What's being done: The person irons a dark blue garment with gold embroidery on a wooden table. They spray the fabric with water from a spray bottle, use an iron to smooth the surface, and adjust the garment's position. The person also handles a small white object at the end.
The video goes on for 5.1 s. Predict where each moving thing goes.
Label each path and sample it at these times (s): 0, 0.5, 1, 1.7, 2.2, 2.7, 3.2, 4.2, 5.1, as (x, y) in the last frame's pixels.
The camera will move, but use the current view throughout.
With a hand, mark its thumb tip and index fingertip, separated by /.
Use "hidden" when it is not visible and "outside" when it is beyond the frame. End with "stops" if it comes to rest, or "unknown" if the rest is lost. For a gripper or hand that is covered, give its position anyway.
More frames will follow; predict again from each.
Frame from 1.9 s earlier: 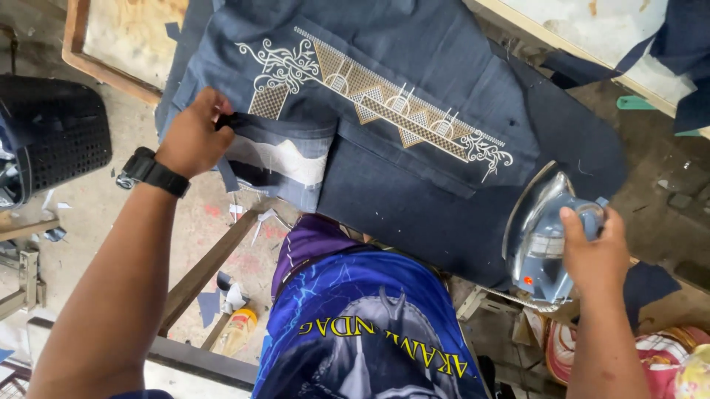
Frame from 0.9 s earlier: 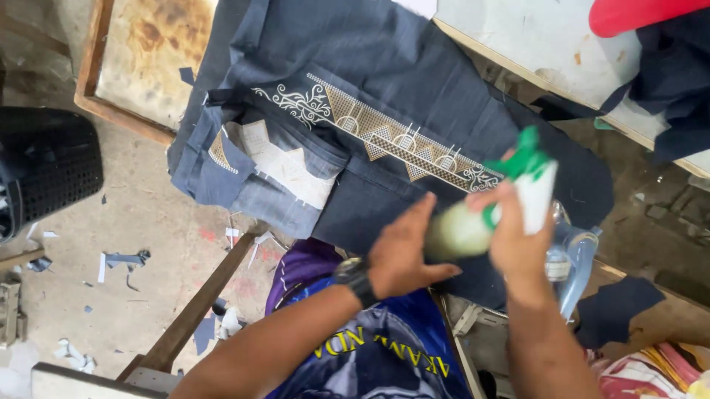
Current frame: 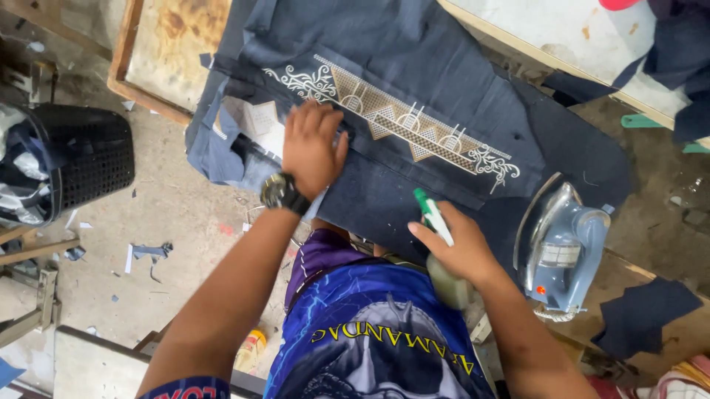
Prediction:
dark blue embroidered garment: (361, 94) (357, 105) (357, 105) (357, 105) (357, 105) (357, 105) (357, 105) (358, 103) (366, 109)
light blue clothes iron: (564, 253) (564, 253) (564, 253) (564, 253) (564, 253) (564, 253) (555, 244) (444, 203) (410, 178)
spray bottle with green and white nozzle: (446, 264) (491, 309) (477, 288) (412, 239) (474, 172) outside (549, 3) stops
left hand: (346, 136)/(341, 117) (401, 207)/(395, 164) (377, 226)/(374, 197) (342, 228)/(337, 203) (322, 220)/(316, 199) (330, 229)/(326, 206) (396, 223)/(406, 192) (352, 152)/(342, 131) (273, 83)/(260, 71)
right hand: (411, 226)/(425, 220) (476, 267)/(489, 270) (456, 243)/(471, 253) (374, 197)/(397, 197) (470, 129)/(482, 124) outside (557, 221)/(572, 236) (403, 208)/(433, 185) (375, 187)/(400, 162)

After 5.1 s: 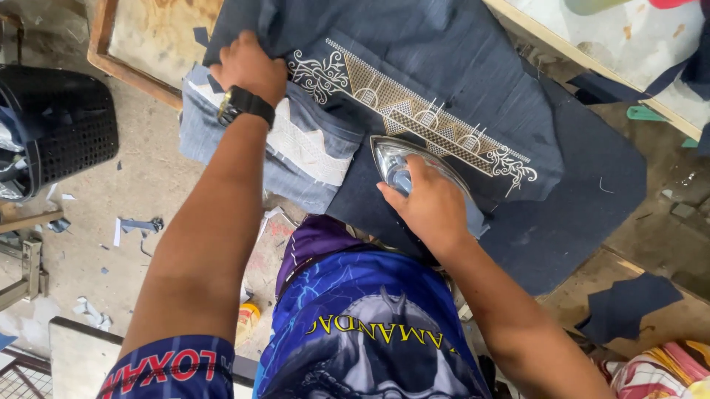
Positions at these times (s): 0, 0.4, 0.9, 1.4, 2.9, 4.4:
dark blue embroidered garment: (372, 94) (367, 96) (372, 98) (374, 112) (380, 105) (373, 100)
light blue clothes iron: (424, 186) (417, 181) (398, 189) (361, 189) (444, 242) (488, 283)
left hand: (271, 63)/(257, 48) (260, 55)/(244, 52) (271, 73)/(259, 62) (263, 76)/(260, 67) (270, 71)/(263, 61) (383, 192)/(397, 152)
right hand: (382, 187)/(409, 161) (376, 185)/(408, 163) (367, 188)/(402, 165) (352, 181)/(387, 172) (465, 211)/(493, 232) (507, 262)/(527, 273)

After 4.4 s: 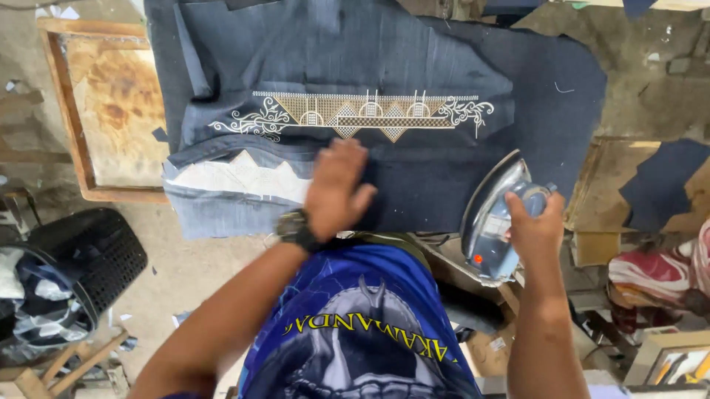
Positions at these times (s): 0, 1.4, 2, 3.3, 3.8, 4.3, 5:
dark blue embroidered garment: (327, 111) (327, 111) (324, 114) (272, 171) (139, 186) (285, 130) (287, 130)
light blue clothes iron: (501, 219) (422, 167) (569, 185) (565, 191) (565, 191) (558, 166) (497, 162)
left hand: (372, 186)/(364, 146) (313, 165)/(282, 152) (249, 160)/(245, 133) (100, 359)/(103, 330) (310, 59)/(305, 63) (329, 192)/(325, 180) (384, 187)/(370, 159)
right hand: (512, 193)/(538, 195) (389, 186)/(402, 155) (563, 152)/(584, 160) (254, 224)/(257, 225) (196, 273)/(197, 276) (523, 185)/(551, 176) (492, 152)/(510, 110)

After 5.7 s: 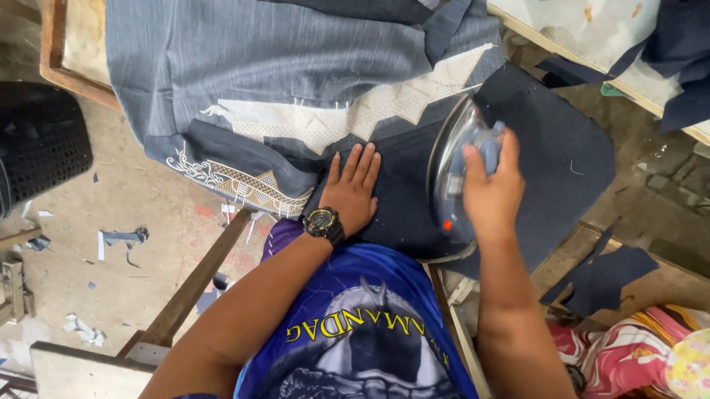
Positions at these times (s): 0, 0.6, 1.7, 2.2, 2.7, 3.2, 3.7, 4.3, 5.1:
dark blue embroidered garment: (300, 100) (300, 100) (313, 110) (318, 113) (317, 110) (313, 113) (315, 111) (309, 108) (309, 108)
light blue clothes iron: (464, 175) (443, 189) (402, 168) (385, 176) (360, 182) (324, 193) (341, 203) (372, 198) (390, 182)
left hand: (373, 201)/(378, 156) (378, 203)/(376, 157) (321, 174)/(310, 176) (255, 140)/(212, 126) (240, 165)/(184, 141) (309, 182)/(294, 168) (307, 177)/(301, 171) (338, 200)/(330, 161) (373, 195)/(371, 154)
right hand: (468, 152)/(502, 132) (435, 174)/(465, 149) (386, 192)/(392, 151) (370, 200)/(377, 162) (349, 200)/(363, 161) (325, 202)/(346, 167) (351, 213)/(380, 178) (391, 186)/(416, 163) (401, 172)/(426, 150)

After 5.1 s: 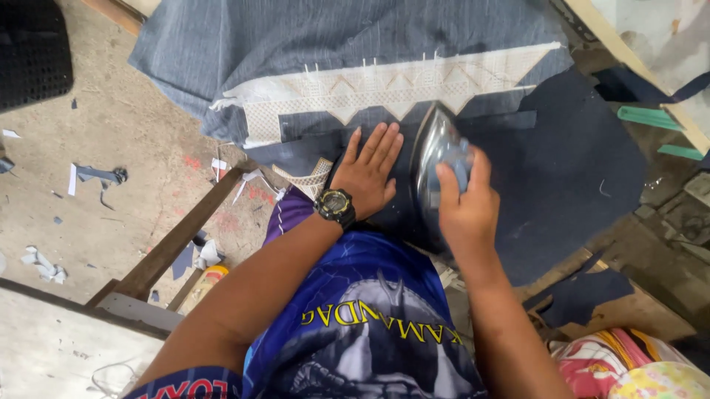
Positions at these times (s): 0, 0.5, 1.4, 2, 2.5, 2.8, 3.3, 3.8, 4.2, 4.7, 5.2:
dark blue embroidered garment: (346, 75) (346, 75) (346, 75) (346, 75) (346, 75) (346, 75) (346, 75) (349, 79) (353, 87) (362, 100) (79, 56)
light blue clothes iron: (442, 175) (466, 200) (517, 202) (524, 212) (417, 176) (397, 180) (465, 224) (534, 237) (542, 240) stops
left hand: (393, 181)/(401, 137) (409, 177)/(418, 135) (421, 177)/(427, 132) (427, 190)/(424, 141) (339, 166)/(336, 138) (335, 157)/(328, 135) (340, 159)/(329, 131) (331, 172)/(309, 178) (351, 117)/(337, 86) (250, 149)/(245, 161) (87, 192)/outside
right hand: (438, 163)/(468, 145) (469, 184)/(496, 169) (541, 182)/(566, 177) (572, 183)/(587, 185) (404, 183)/(430, 156) (355, 186)/(383, 158) (469, 213)/(490, 202) (563, 229)/(597, 220) (473, 183)/(468, 180) (335, 232)/(347, 192) unknown

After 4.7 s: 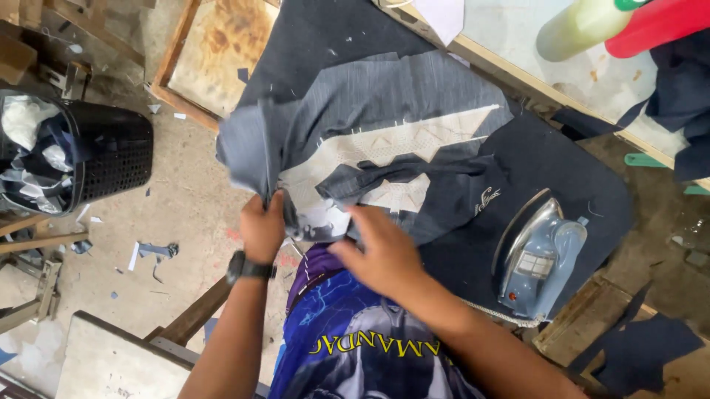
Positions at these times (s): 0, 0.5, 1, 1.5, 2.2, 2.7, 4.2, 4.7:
dark blue embroidered garment: (366, 150) (194, 99) (349, 136) (373, 139) (368, 136) (373, 134) (404, 131) (384, 122)
left hand: (280, 191)/(276, 202) (186, 163)/(111, 122) (310, 257)/(309, 239) (273, 85)/(256, 89) (251, 90)/(247, 89) (255, 95)/(247, 90) (304, 21)/(296, 2) (336, 175)/(339, 142)

